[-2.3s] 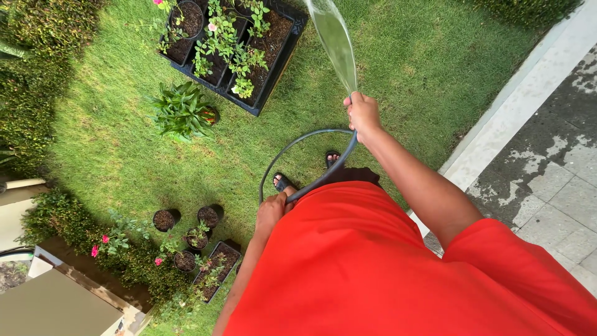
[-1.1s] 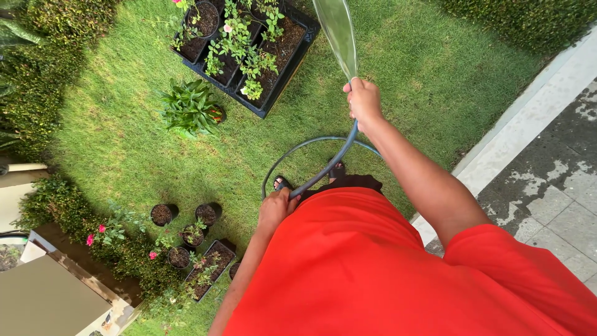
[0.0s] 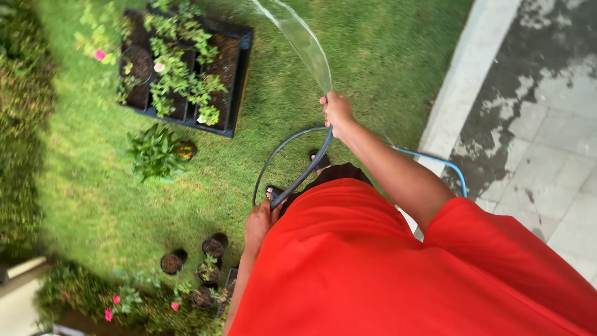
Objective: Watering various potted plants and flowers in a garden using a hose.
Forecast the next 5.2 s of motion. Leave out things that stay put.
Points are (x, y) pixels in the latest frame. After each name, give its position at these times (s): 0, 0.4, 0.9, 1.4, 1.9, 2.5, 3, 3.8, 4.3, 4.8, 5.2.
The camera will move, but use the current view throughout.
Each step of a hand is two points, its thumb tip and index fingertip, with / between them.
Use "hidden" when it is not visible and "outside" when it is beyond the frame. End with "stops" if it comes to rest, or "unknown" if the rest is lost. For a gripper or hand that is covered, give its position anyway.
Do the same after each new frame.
grey and blue garden hose: (312, 167) (332, 167) (357, 164) (357, 164) (332, 163) (338, 164) (343, 173) (335, 173) (330, 170) (332, 169) (335, 170)
left hand: (279, 206)/(268, 208) (297, 201)/(284, 203) (321, 196)/(308, 197) (320, 194)/(309, 197) (301, 203)/(293, 205) (301, 199)/(293, 201) (301, 203)/(292, 205) stops
right hand: (329, 93)/(323, 102) (366, 99)/(357, 107) (402, 102)/(391, 108) (403, 103)/(394, 109) (345, 93)/(340, 101) (370, 98)/(361, 106) (389, 112)/(378, 120) (353, 108)/(349, 117) (339, 105)/(336, 116) (346, 99)/(342, 109) (357, 103)/(352, 113)

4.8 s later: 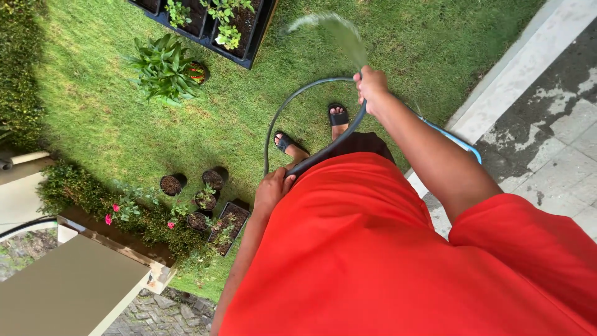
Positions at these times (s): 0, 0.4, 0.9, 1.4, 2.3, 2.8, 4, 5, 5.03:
grey and blue garden hose: (336, 144) (339, 145) (344, 149) (348, 147) (350, 150) (354, 143) (366, 146) (312, 149) (312, 148)
left hand: (293, 176)/(285, 175) (294, 176)/(286, 176) (296, 178)/(287, 177) (299, 176)/(290, 176) (301, 173)/(294, 167) (303, 167)/(295, 168) (310, 166)/(305, 162) (270, 188)/(266, 187) (270, 187)/(265, 186)
right hand: (363, 68)/(357, 78) (375, 74)/(367, 84) (380, 82)/(371, 92) (389, 76)/(380, 86) (404, 85)/(393, 93) (421, 81)/(408, 87) (432, 93)/(419, 100) (338, 72)/(333, 81) (340, 71)/(334, 81)

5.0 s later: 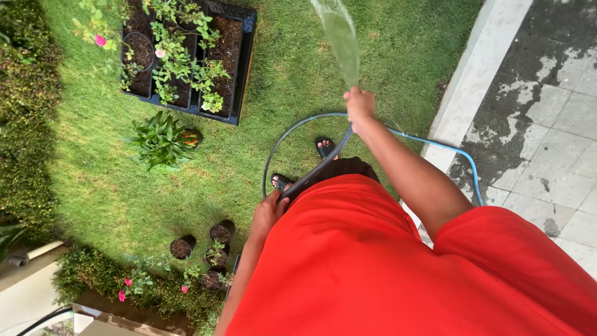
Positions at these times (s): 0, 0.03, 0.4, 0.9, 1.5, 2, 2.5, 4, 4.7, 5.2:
grey and blue garden hose: (327, 160) (327, 159) (329, 152) (330, 148) (338, 146) (354, 144) (361, 145) (366, 145) (368, 128) (368, 111)
left hand: (287, 198)/(281, 198) (286, 197)/(280, 197) (290, 192)/(285, 191) (294, 190)/(291, 186) (299, 188)/(294, 187) (311, 185)/(305, 184) (316, 185)/(308, 185) (309, 178)/(302, 177) (310, 158)/(303, 158) (318, 142)/(314, 130)
right hand: (352, 88)/(346, 96) (353, 87)/(347, 96) (343, 73)/(338, 83) (343, 62)/(335, 73) (367, 59)/(358, 69) (404, 57)/(393, 65) (416, 61)/(405, 66) (429, 77)/(417, 82) (432, 64)/(420, 70) (449, 34)/(435, 40)

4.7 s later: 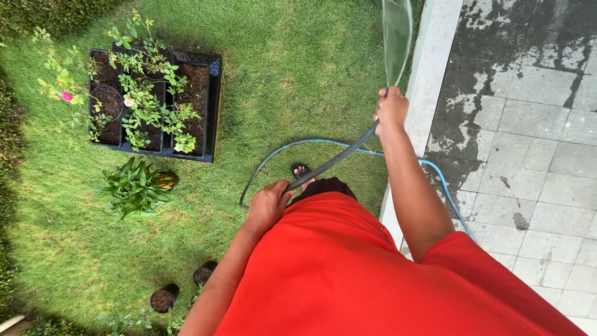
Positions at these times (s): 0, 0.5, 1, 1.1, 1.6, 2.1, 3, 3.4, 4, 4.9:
grey and blue garden hose: (343, 154) (341, 139) (349, 131) (351, 133) (357, 132) (357, 133) (352, 136) (344, 143) (314, 143) (320, 167)
left hand: (292, 191)/(284, 191) (298, 176)/(292, 163) (306, 166)/(300, 156) (308, 165)/(300, 154) (306, 168)/(300, 164) (309, 164)/(304, 151) (302, 161)/(296, 158) (297, 169)/(291, 166) (276, 186)/(272, 184) (274, 201)/(269, 199)
right hand: (393, 88)/(383, 93) (404, 62)/(393, 67) (414, 57)/(401, 62) (414, 62)/(401, 67) (413, 69)/(401, 74) (421, 64)/(407, 69) (408, 81)/(397, 87) (392, 77)/(385, 82) (325, 65)/(319, 74) (344, 103)/(340, 110)

